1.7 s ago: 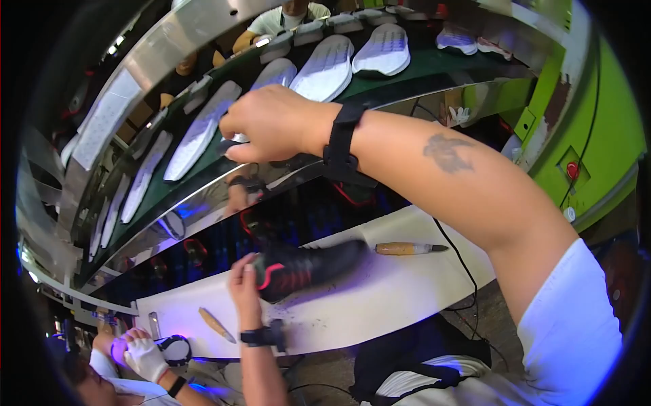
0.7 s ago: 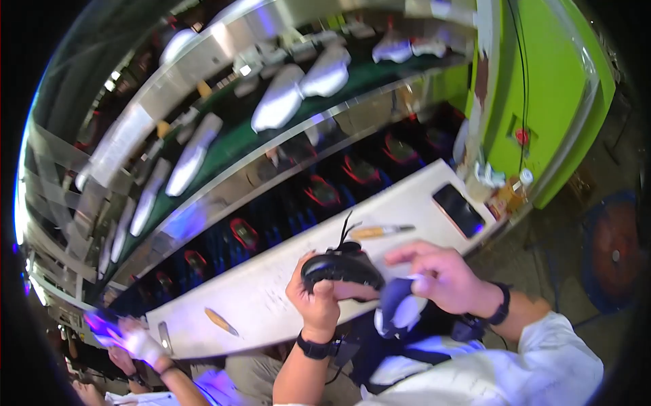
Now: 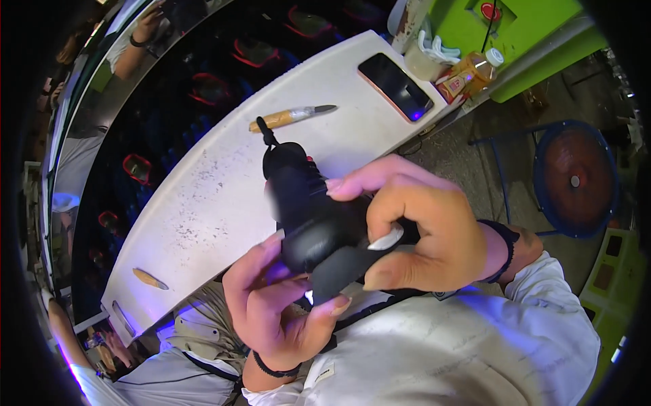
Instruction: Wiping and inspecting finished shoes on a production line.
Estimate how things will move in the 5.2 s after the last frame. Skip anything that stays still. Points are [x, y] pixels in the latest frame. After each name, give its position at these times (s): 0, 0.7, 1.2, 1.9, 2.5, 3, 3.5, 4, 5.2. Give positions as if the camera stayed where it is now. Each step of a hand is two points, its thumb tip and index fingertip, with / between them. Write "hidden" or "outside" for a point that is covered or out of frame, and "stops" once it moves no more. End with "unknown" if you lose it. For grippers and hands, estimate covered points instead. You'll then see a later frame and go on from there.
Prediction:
black shoe upper with red trim: [310, 213] [333, 216] [353, 176] [267, 234] [275, 262] [262, 241] [246, 235] [253, 197] [210, 184]
white shoe sole with black tread: [351, 266] [381, 285] [387, 219] [346, 278] [315, 319] [286, 277] [272, 272] [271, 232] [221, 154]
left hand: [350, 297]/[296, 281] [370, 289]/[325, 297] [415, 243]/[339, 147] [264, 299]/[193, 231] [312, 368]/[235, 324] [292, 319]/[236, 288] [264, 305]/[205, 272] [214, 260]/[231, 253] [228, 204]/[185, 172]
right hand: [361, 288]/[377, 228] [398, 275]/[384, 206] [438, 151]/[376, 176] [243, 307]/[226, 262] [330, 328]/[333, 305] [305, 280]/[310, 239] [280, 279]/[275, 237] [290, 180]/[296, 159] [208, 114]/[194, 103]

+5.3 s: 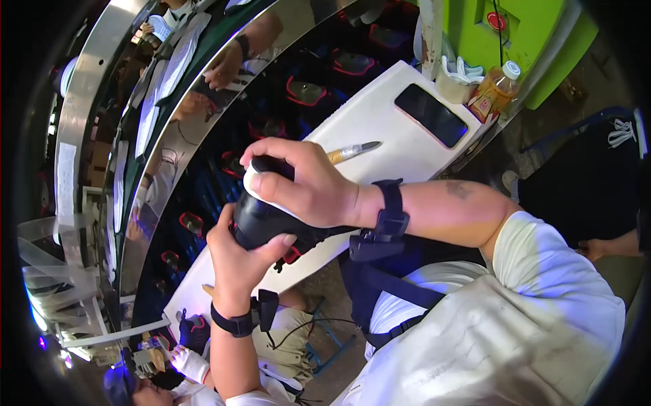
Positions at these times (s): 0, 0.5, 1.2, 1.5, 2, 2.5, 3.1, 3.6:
black shoe upper with red trim: [273, 223] [313, 172] [289, 190] [271, 206] [282, 213] [307, 198] [360, 257] [314, 242]
white shoe sole with black tread: [277, 201] [329, 150] [308, 174] [293, 195] [300, 170] [316, 170] [392, 243] [344, 278]
left hand: [290, 236]/[253, 211] [325, 188]/[283, 158] [301, 200]/[263, 172] [290, 216]/[252, 193] [284, 217]/[255, 206] [322, 206]/[276, 185] [404, 279]/[337, 250] [285, 292]/[279, 229]
right hand: [261, 178]/[251, 164] [309, 129]/[289, 122] [257, 135]/[251, 129] [241, 172]/[245, 164] [301, 123]/[283, 120] [291, 138]/[275, 140] [402, 267]/[362, 225] [381, 293]/[337, 225]

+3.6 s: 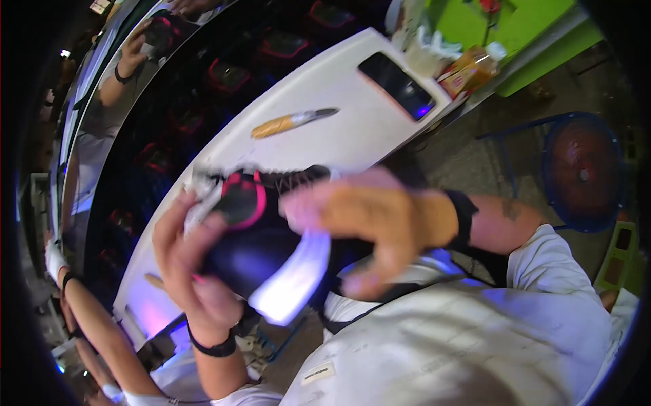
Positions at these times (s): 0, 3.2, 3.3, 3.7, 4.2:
black shoe upper with red trim: hidden hidden hidden [167, 159] [171, 185]
white shoe sole with black tread: hidden hidden hidden [65, 126] [74, 94]
left hand: [229, 298]/[216, 213] [129, 322]/[101, 310] [98, 281]/[72, 273] [178, 163]/[161, 172] [159, 184]/[156, 176]

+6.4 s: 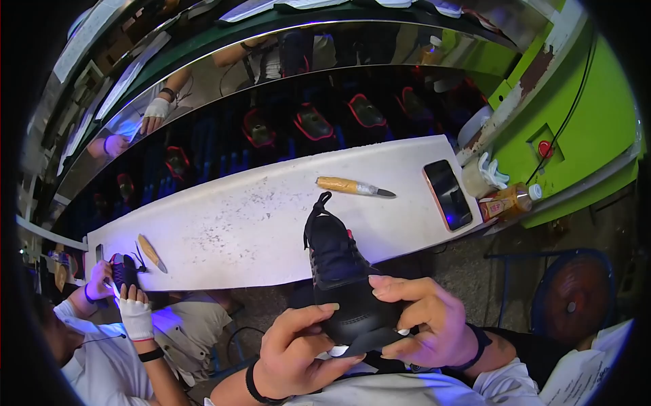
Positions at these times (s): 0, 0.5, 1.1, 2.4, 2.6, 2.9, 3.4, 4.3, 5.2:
black shoe upper with red trim: [344, 279] [359, 251] [368, 256] [305, 269] [300, 267] [274, 265] [311, 209] [254, 204] [341, 282]
white shoe sole with black tread: [368, 343] [389, 316] [388, 302] [314, 319] [310, 324] [275, 306] [341, 247] [310, 171] [384, 282]
left hand: [360, 353]/[328, 343] [402, 323]/[371, 317] [397, 310]/[386, 235] [309, 334]/[272, 294] [308, 344]/[268, 296] [260, 322]/[231, 274] [277, 289]/[253, 230] [243, 219]/[228, 178] [344, 317]/[337, 289]
right hand: [374, 361]/[401, 322] [443, 273]/[398, 266] [484, 263]/[392, 249] [320, 330]/[331, 306] [319, 319]/[328, 307] [280, 307]/[294, 281] [367, 210]/[369, 167] [331, 129]/[314, 116] [415, 336]/[369, 269]

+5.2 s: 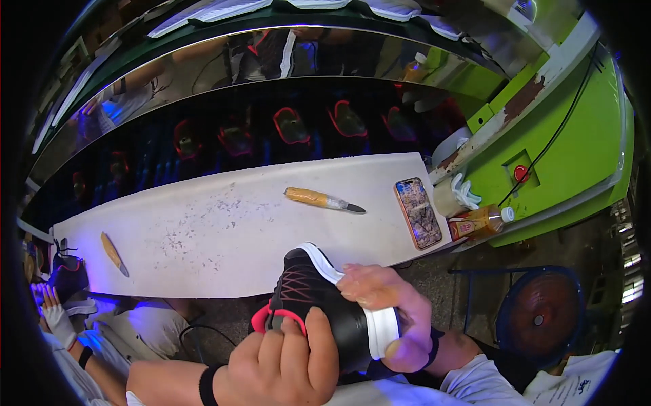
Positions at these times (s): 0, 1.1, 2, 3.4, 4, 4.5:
black shoe upper with red trim: [315, 304] [473, 5] hidden hidden hidden hidden
white shoe sole with black tread: [361, 304] [531, 39] hidden hidden hidden hidden
black shoe upper with red trim: [292, 127] [292, 127] [166, 228] [325, 288] [323, 304] [349, 278]
white shoe sole with black tread: [252, 6] [252, 6] [237, 1] [337, 337] [349, 367] [383, 329]
left hand: [319, 339]/[312, 312] [221, 166]/[212, 158] [191, 211]/[189, 200] [332, 361]/[299, 342] [336, 380]/[301, 370] [360, 334]/[338, 323]
right hand: [395, 358]/[345, 291] [504, 121]/[482, 85] [168, 22]/[175, 19] [360, 356]/[369, 321] [361, 370]/[381, 336] [434, 278]/[386, 285]

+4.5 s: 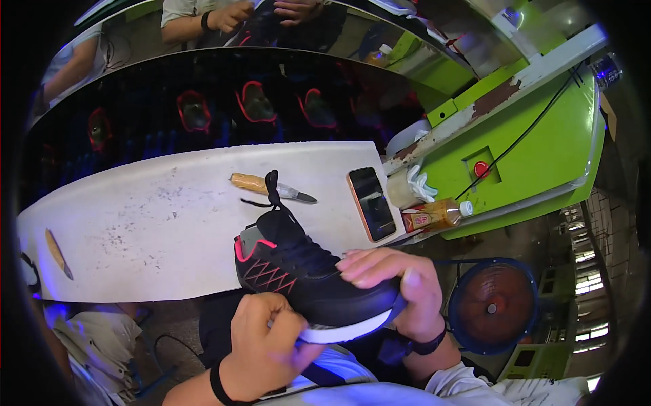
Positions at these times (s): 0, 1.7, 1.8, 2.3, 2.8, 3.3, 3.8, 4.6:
black shoe upper with red trim: [305, 276] [227, 310] [227, 302] [182, 286] [243, 215] [202, 206] [170, 216] [296, 281]
white shoe sole with black tread: [346, 330] [275, 368] [267, 354] [204, 320] [278, 259] [234, 186] [230, 178] [323, 260]
left hand: [323, 338]/[299, 328] outside/[204, 366] [239, 397]/[203, 370] [173, 374]/[133, 293] [206, 311]/[161, 230] [201, 237]/[174, 162] [171, 239]/[147, 179] [305, 327]/[260, 249]
right hand: [409, 280]/[351, 287] [253, 378]/[262, 371] [246, 367]/[258, 354] [203, 340]/[207, 313] [311, 228]/[311, 168] [219, 162]/[224, 90] [267, 129]/[246, 106] [424, 285]/[306, 166]

